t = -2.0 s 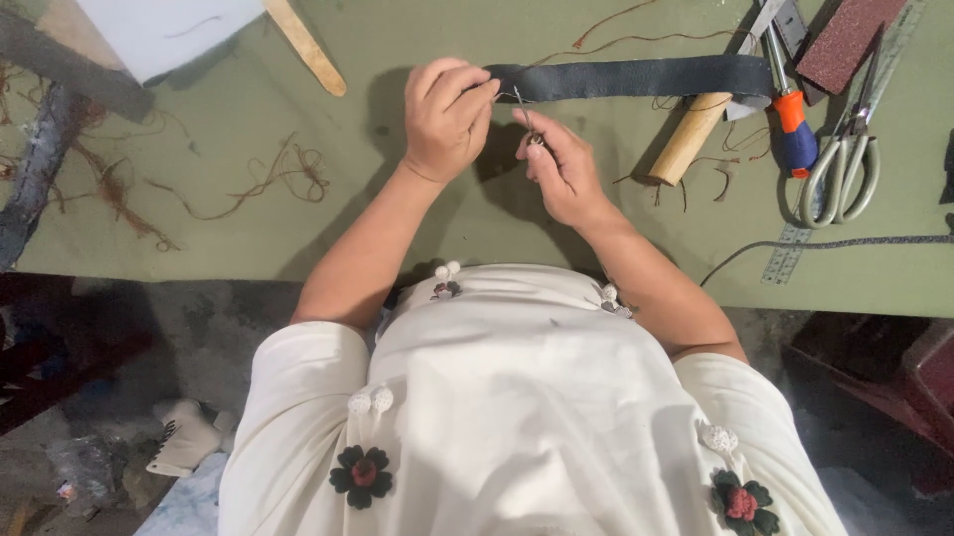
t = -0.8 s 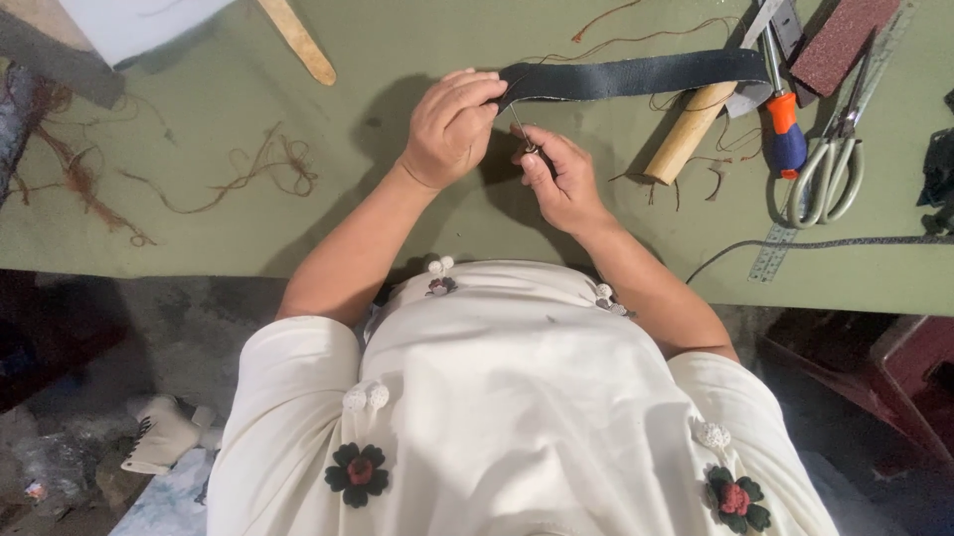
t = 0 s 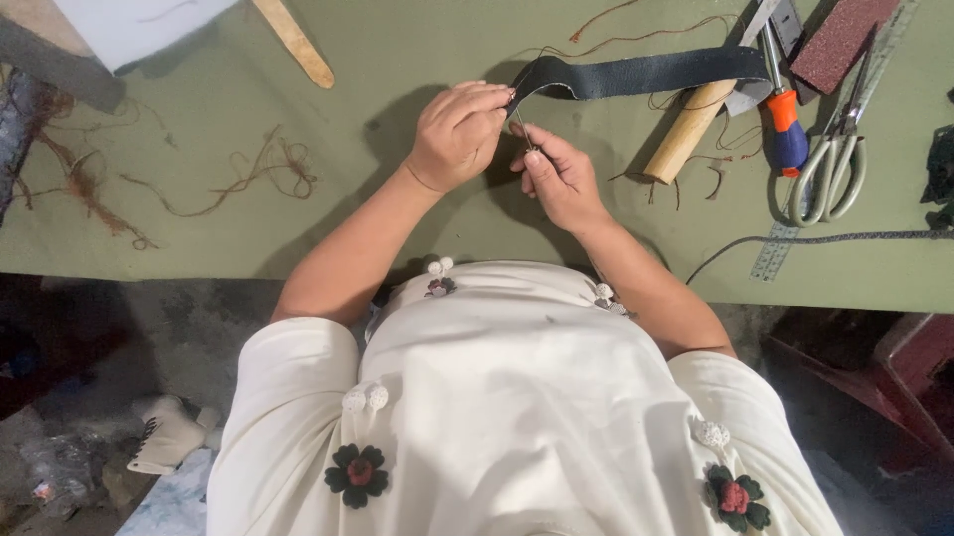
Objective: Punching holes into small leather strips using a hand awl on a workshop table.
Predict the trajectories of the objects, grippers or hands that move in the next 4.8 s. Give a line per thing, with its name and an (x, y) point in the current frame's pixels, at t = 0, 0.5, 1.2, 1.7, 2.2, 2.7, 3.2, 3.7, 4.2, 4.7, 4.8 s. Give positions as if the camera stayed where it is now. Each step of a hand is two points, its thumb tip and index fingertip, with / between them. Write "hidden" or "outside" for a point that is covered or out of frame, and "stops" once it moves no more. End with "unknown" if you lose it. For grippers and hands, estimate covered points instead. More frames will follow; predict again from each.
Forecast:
wooden-handled awl: (532, 149) (533, 146) (533, 147) (528, 149) (526, 147) (528, 148) (517, 164) (524, 149) (511, 148) stops
left hand: (501, 107)/(501, 114) (512, 116)/(513, 114) (516, 112)/(514, 117) (507, 104)/(506, 112) (495, 85)/(494, 94) (489, 81)/(489, 93) (484, 80)/(485, 92) (503, 83)/(500, 87) (487, 72)/(488, 86) (483, 69)/(482, 83) (468, 53)/(468, 72)
right hand: (531, 156)/(519, 127) (520, 150)/(518, 125) (518, 150)/(519, 129) (510, 156)/(520, 112) (510, 156)/(512, 113) (517, 154)/(519, 109) (506, 159)/(498, 118) (510, 158)/(516, 111) (500, 159)/(504, 112) (499, 165)/(498, 117) (501, 170)/(502, 119)

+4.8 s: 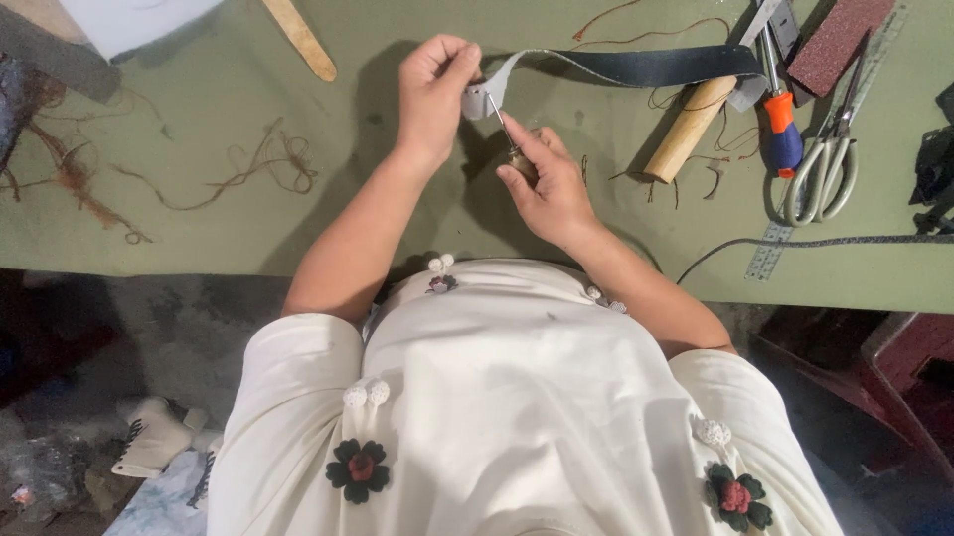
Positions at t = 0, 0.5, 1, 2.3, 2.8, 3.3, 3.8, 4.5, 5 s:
black leather strip with grey back: (616, 69) (614, 69) (610, 67) (615, 69) (617, 70) (601, 73) (519, 57) (347, 53) (165, 34)
wooden-handled awl: (514, 152) (521, 150) (512, 142) (520, 145) (532, 134) (651, 117) (816, 121) (883, 158) (922, 139)
long brown thread: (654, 33) (653, 33) (651, 33) (658, 38) (658, 37) (569, 80) (624, 51) (582, 90) (400, 125)
left hand: (475, 50)/(474, 69) (494, 75)/(493, 89) (486, 60)/(487, 80) (484, 66)/(498, 65) (498, 86)/(502, 82) (469, 68)/(471, 76) (322, 11)/(329, 24) (115, 7)/outside outside
right hand: (504, 168)/(507, 116) (508, 164)/(512, 115) (499, 152)/(504, 108) (509, 158)/(511, 113) (519, 141)/(519, 101) (652, 97)/(655, 56) (854, 94)/(882, 46) (855, 146)/outside (891, 119)/(927, 103)

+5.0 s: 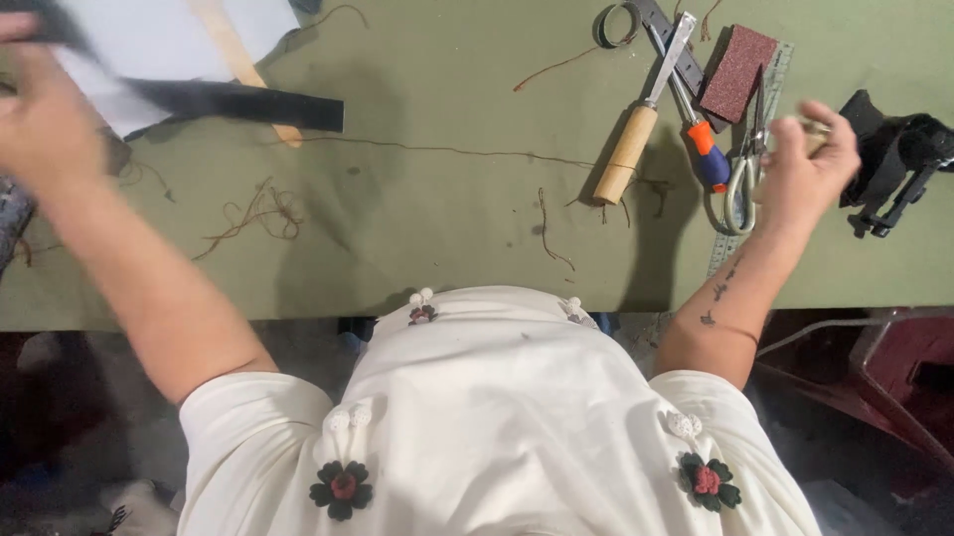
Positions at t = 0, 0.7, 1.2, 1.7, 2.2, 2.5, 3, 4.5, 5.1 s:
black leather strip with grey back: (171, 98) (395, 126) (401, 123) (396, 124) (398, 125) (397, 129) (399, 128) (434, 134) (372, 92)
wooden-handled awl: (805, 134) (523, 139) (520, 135) (520, 137) (519, 135) (517, 135) (521, 137) (593, 104) (579, 99)
left hand: (97, 57)/(89, 27) (506, 133)/(524, 94) (633, 317)/(648, 334) (474, 164)/(482, 178) (447, 202)/(449, 213) (442, 207)/(448, 218) (449, 210)/(454, 221) (288, 198)/(314, 176) (282, 117)/(270, 87)
right hand: (778, 122)/(800, 105) (488, 134)/(497, 131) (482, 139)/(497, 143) (483, 138)/(498, 140) (487, 131)/(496, 127) (486, 131)/(494, 126) (490, 133)/(495, 125) (581, 56)/(599, 76) (571, 62)/(585, 72)

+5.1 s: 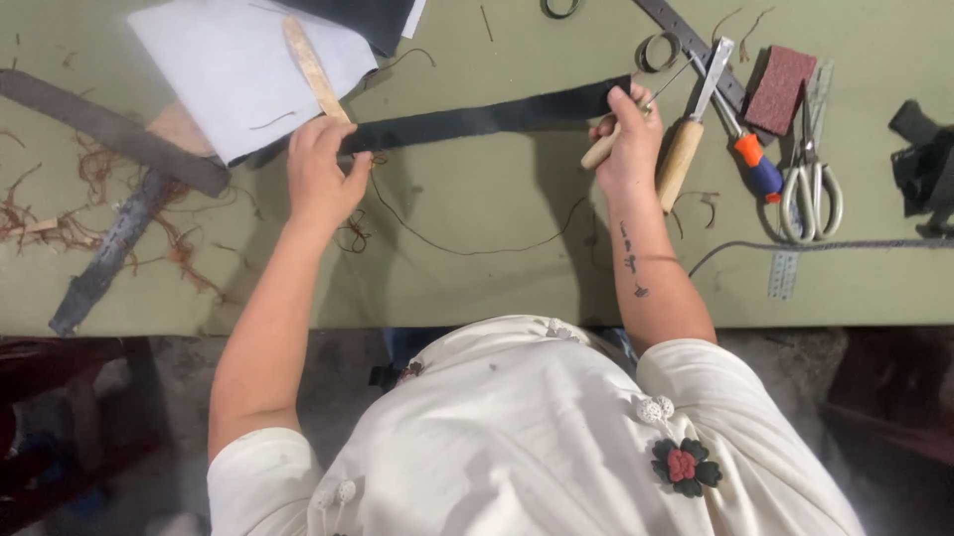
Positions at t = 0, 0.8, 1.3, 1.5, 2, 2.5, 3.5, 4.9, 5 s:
black leather strip with grey back: (440, 125) (470, 125) (469, 124) (467, 127) (468, 125) (473, 125) (454, 128) stops
wooden-handled awl: (626, 124) (624, 143) (623, 143) (622, 145) (619, 145) (617, 116) (578, 93) (564, 113) (564, 114)
left hand: (362, 150)/(353, 126) (354, 141)/(327, 130) (350, 147)/(324, 136) (344, 144)/(320, 135) (346, 146)/(324, 137) (465, 144)/(463, 127) (534, 51)/(544, 49) (538, 68)/(549, 59) (541, 65)/(547, 63)
right hand: (617, 91)/(631, 99) (600, 129)/(606, 130) (598, 129)/(606, 127) (596, 128)/(605, 124) (595, 130)/(601, 126) (595, 103)/(601, 99) (565, 92)/(571, 60) (555, 115)/(553, 87) (555, 116)/(551, 90)

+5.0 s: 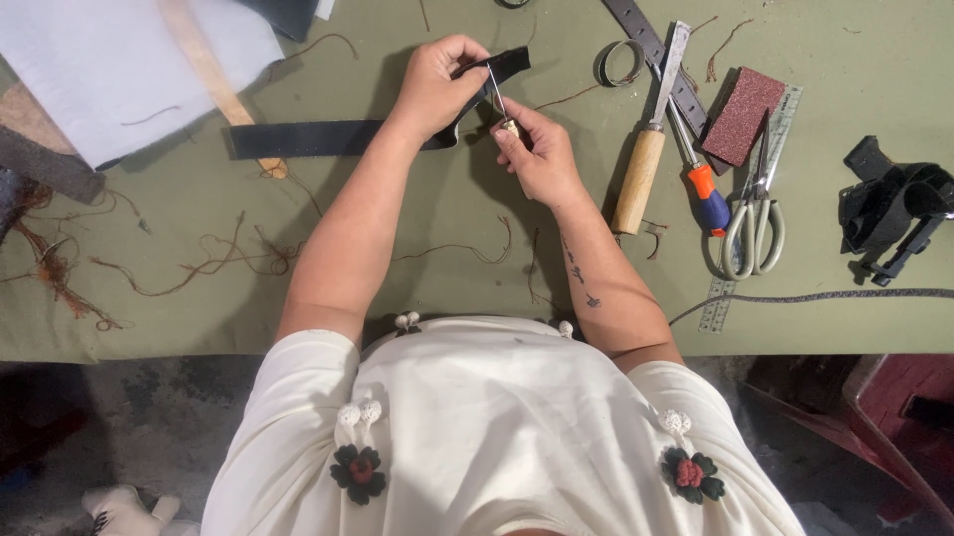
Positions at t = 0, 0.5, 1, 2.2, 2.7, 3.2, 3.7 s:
black leather strip with grey back: (370, 137) (375, 137) (383, 139) (405, 114) (434, 149) (437, 171) (427, 169)
wooden-handled awl: (508, 128) (507, 128) (506, 130) (535, 131) (523, 138) (522, 155) (533, 152)
left hand: (484, 69)/(490, 68) (489, 66)/(493, 66) (494, 70)/(493, 79) (367, 149)/(365, 135) (506, 75)/(520, 62) (500, 96)/(499, 100) (498, 84)/(505, 89)
right hand: (497, 131)/(495, 97) (498, 133)/(497, 100) (499, 134)/(499, 103) (528, 132)/(525, 106) (515, 141)/(564, 83) (512, 152)/(519, 100) (531, 141)/(515, 127)

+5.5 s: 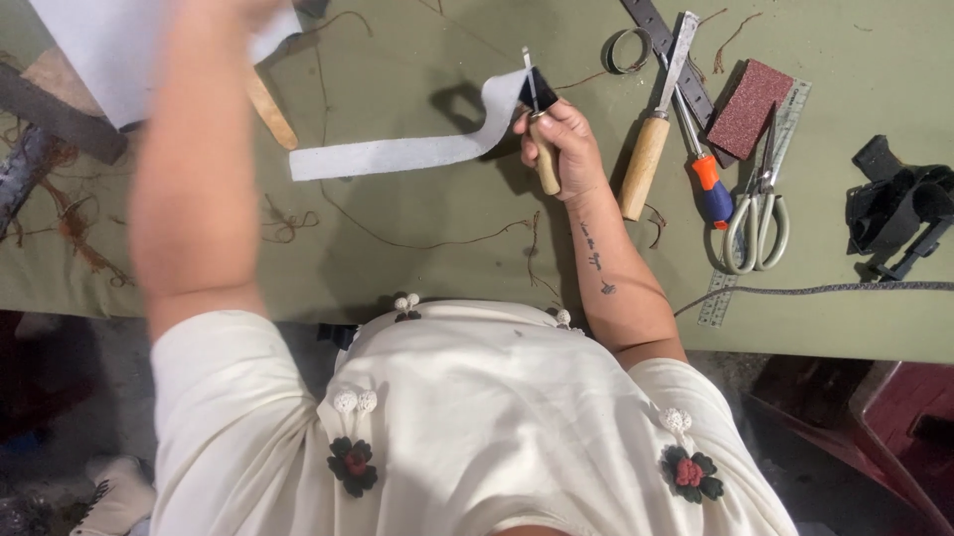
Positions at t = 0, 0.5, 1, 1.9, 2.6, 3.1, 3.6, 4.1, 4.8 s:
black leather strip with grey back: (432, 150) (453, 144) (439, 148) (434, 148) (422, 147) (418, 149) (413, 150) stops
wooden-handled awl: (540, 131) (557, 122) (546, 126) (531, 132) (538, 121) (529, 122) (531, 121) (527, 122) (523, 122)
right hand: (539, 120)/(527, 103) (560, 107)/(557, 89) (548, 116)/(538, 95) (530, 123)/(517, 97) (532, 112)/(547, 65) (522, 117)/(575, 62) (516, 124)/(558, 92) (513, 125)/(524, 94) (513, 130)/(520, 91)

